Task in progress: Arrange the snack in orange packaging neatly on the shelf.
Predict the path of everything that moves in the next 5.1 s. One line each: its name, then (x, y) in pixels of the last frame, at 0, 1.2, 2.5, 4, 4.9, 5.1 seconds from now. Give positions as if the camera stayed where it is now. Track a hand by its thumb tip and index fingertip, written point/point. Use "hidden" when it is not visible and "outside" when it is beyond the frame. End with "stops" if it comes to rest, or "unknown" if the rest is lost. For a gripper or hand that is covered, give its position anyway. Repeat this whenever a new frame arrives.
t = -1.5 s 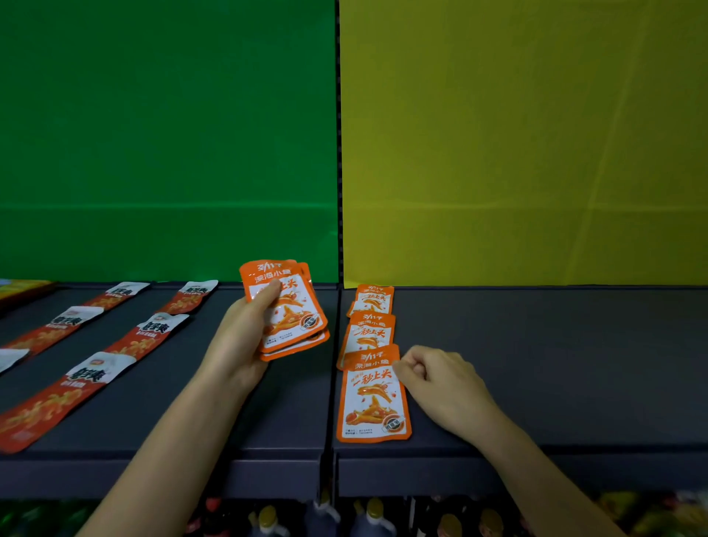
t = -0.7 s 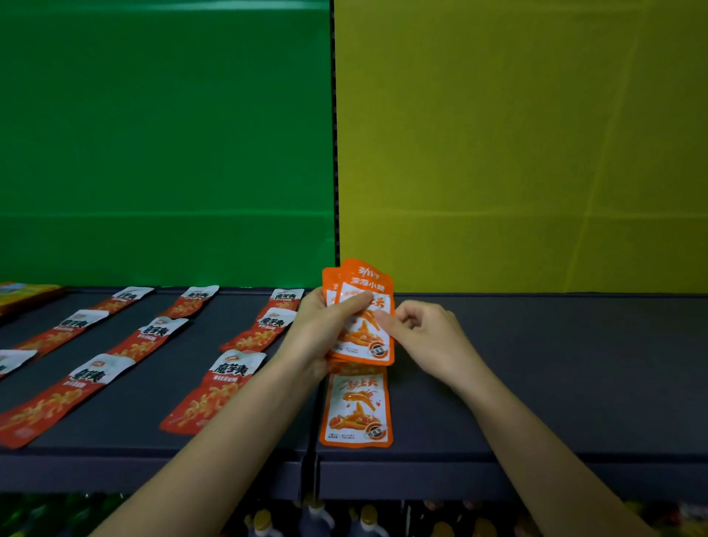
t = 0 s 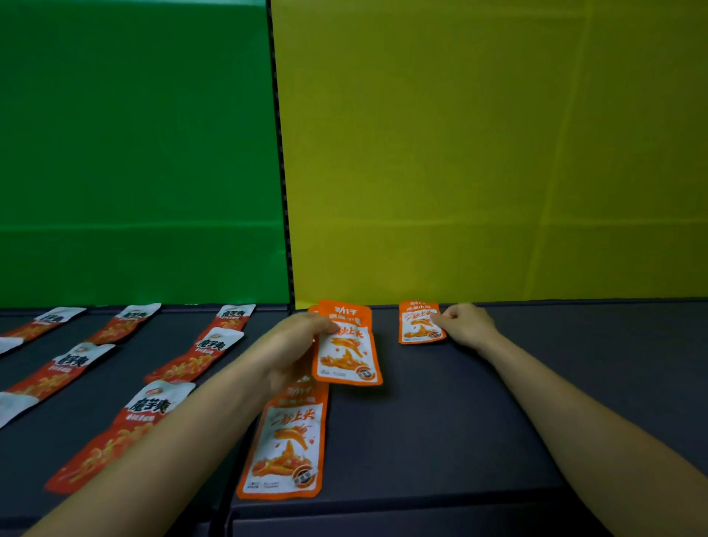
small orange snack packet: (346, 344) (447, 370) hidden hidden hidden hidden
left hand: (340, 329)/(346, 332) (437, 359)/(411, 360) unknown
right hand: (430, 311)/(441, 333) (506, 371)/(523, 386) unknown

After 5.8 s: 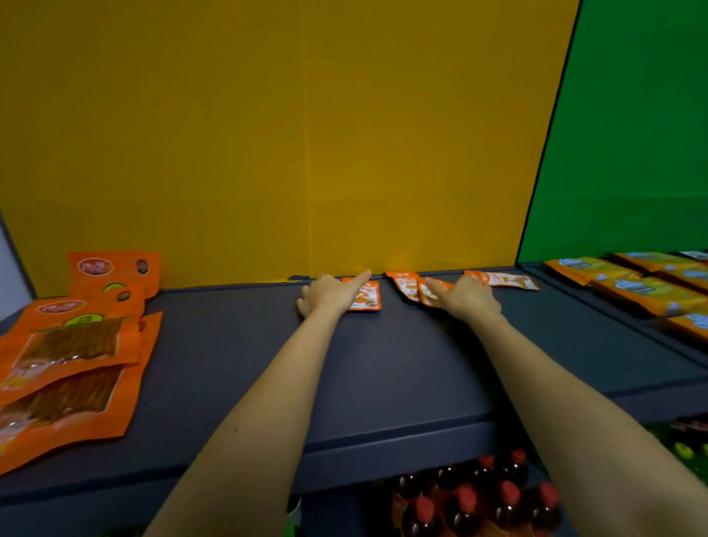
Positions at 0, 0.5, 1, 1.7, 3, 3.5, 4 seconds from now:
small orange snack packet: (361, 295) (365, 272) (408, 277) (412, 274) outside outside outside
small orange snack packet: (405, 285) (405, 285) (429, 293) (436, 296) outside outside outside
small orange snack packet: (436, 291) (452, 283) (503, 274) (521, 271) outside outside outside
small orange snack packet: (503, 280) (503, 280) (503, 280) (496, 292) outside outside outside
left hand: (368, 272)/(328, 283) (372, 276)/(361, 281) (417, 280)/(397, 279) (425, 288)/(419, 285) outside outside outside
right hand: (426, 280)/(462, 286) (446, 281)/(456, 284) (496, 273)/(500, 275) (514, 281)/(520, 278) outside outside outside

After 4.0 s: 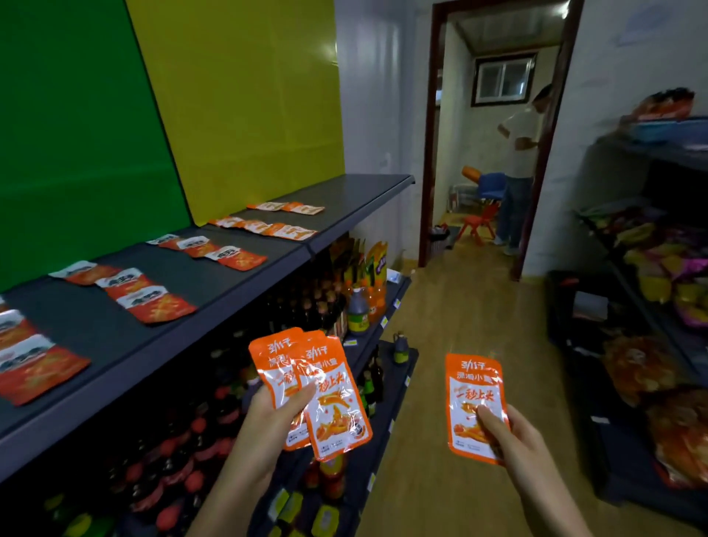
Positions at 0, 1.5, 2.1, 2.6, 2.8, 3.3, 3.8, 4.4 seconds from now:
small orange snack packet: (283, 382) (284, 232) (285, 232) (294, 203) (298, 194) (281, 180) (281, 190) (292, 194)
small orange snack packet: (310, 374) (306, 212) (304, 214) (316, 192) (311, 187) (298, 176) (297, 185) (308, 187)
small orange snack packet: (477, 407) (329, 207) (323, 215) (340, 203) (347, 198) stops
small orange snack packet: (333, 399) (357, 193) (352, 196) (361, 177) (360, 171) (327, 172) (305, 191) (304, 192)
left hand: (315, 382)/(318, 369) (335, 200)/(330, 198) (334, 200)/(328, 198) (340, 182)/(340, 177) (338, 172)/(338, 171) (314, 159)/(320, 160) (313, 167)/(318, 169) (322, 171)/(324, 173)
right hand: (476, 405)/(469, 408) (337, 197)/(340, 205) (330, 201)/(330, 205) (346, 182)/(351, 188) (347, 176)/(353, 179) (318, 175)/(324, 176) (303, 187)/(305, 191) (314, 165)/(320, 178)

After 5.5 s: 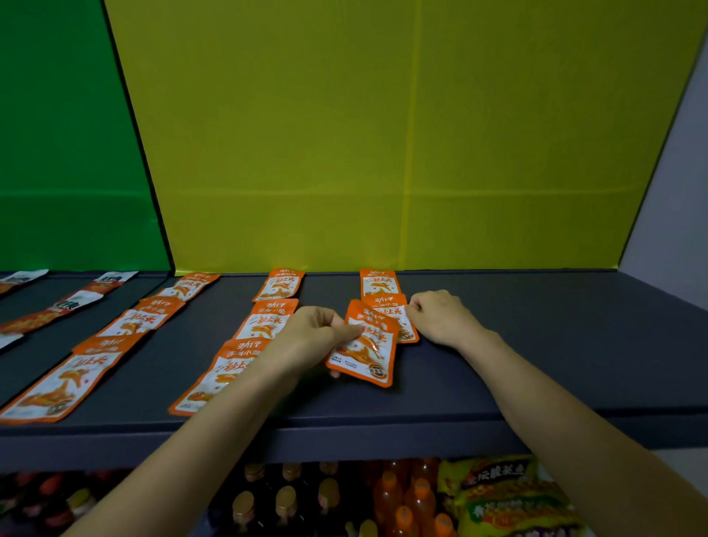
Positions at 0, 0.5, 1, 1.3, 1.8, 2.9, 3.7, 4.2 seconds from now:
small orange snack packet: (366, 343) (400, 372) (402, 368) (400, 367) (400, 367) hidden hidden hidden
left hand: (365, 325)/(350, 339) (397, 338)/(376, 368) (399, 343)/(369, 366) (320, 335)/(305, 341) outside unknown
right hand: (409, 302)/(420, 321) (445, 301)/(441, 313) (469, 323)/(468, 333) (432, 319)/(428, 324) outside outside unknown

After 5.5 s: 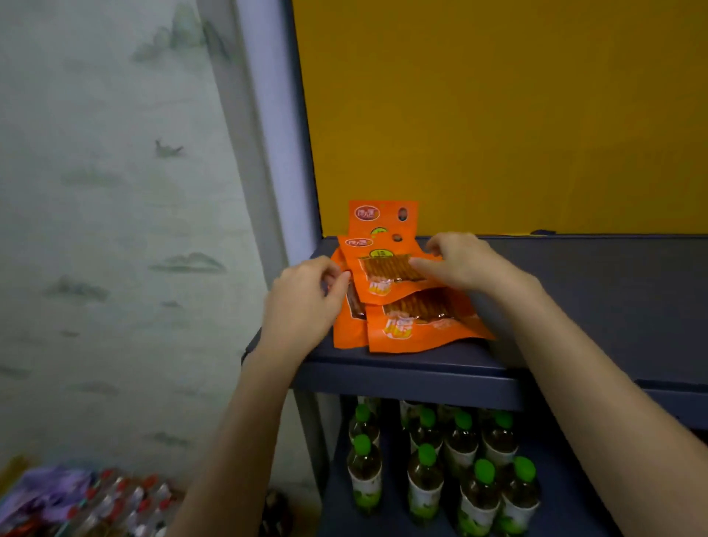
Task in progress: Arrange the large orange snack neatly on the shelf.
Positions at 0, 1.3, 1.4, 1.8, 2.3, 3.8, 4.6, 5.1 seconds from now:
large orange snack bag: (389, 267) (560, 273) (595, 276) outside hidden hidden hidden hidden
large orange snack bag: (420, 314) (422, 290) (432, 265) outside hidden hidden hidden hidden
left hand: (346, 268)/(341, 273) (408, 265)/(401, 270) (415, 237)/(420, 235) (669, 321)/(698, 318) outside unknown
right hand: (405, 259)/(427, 262) (603, 262)/(612, 278) (649, 271)/(654, 283) outside unknown

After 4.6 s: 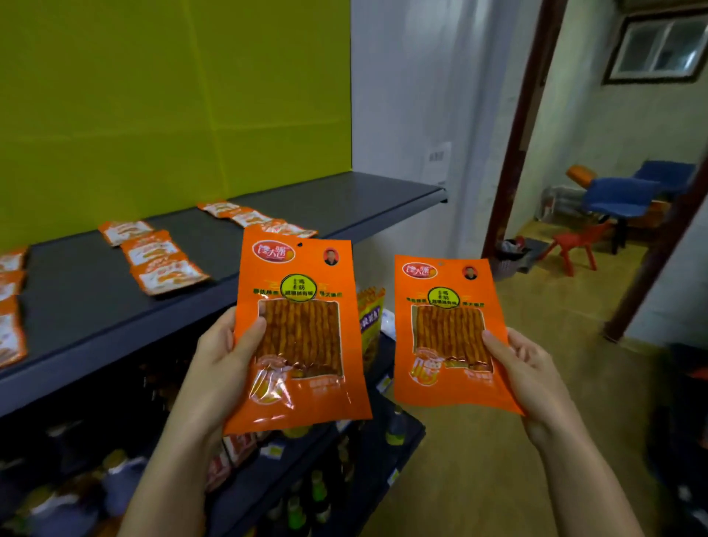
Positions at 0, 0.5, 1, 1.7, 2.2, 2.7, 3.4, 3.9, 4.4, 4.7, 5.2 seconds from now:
large orange snack bag: (450, 333) (421, 217) (393, 170) (350, 195) (334, 208) (349, 195) hidden hidden hidden hidden hidden
large orange snack bag: (299, 331) (382, 186) (348, 151) (312, 179) (315, 176) (315, 176) hidden hidden hidden hidden hidden
left hand: (265, 311)/(279, 302) (326, 195)/(333, 187) (314, 168)/(316, 162) (287, 192)/(278, 197) (269, 171)/(253, 176) (304, 187)/(282, 199) outside unknown
right hand: (483, 332)/(471, 328) (439, 202)/(428, 211) (405, 161)/(398, 160) (359, 183)/(358, 180) (347, 190)/(343, 190) (353, 173)/(348, 166) (225, 470)/(184, 494) unknown

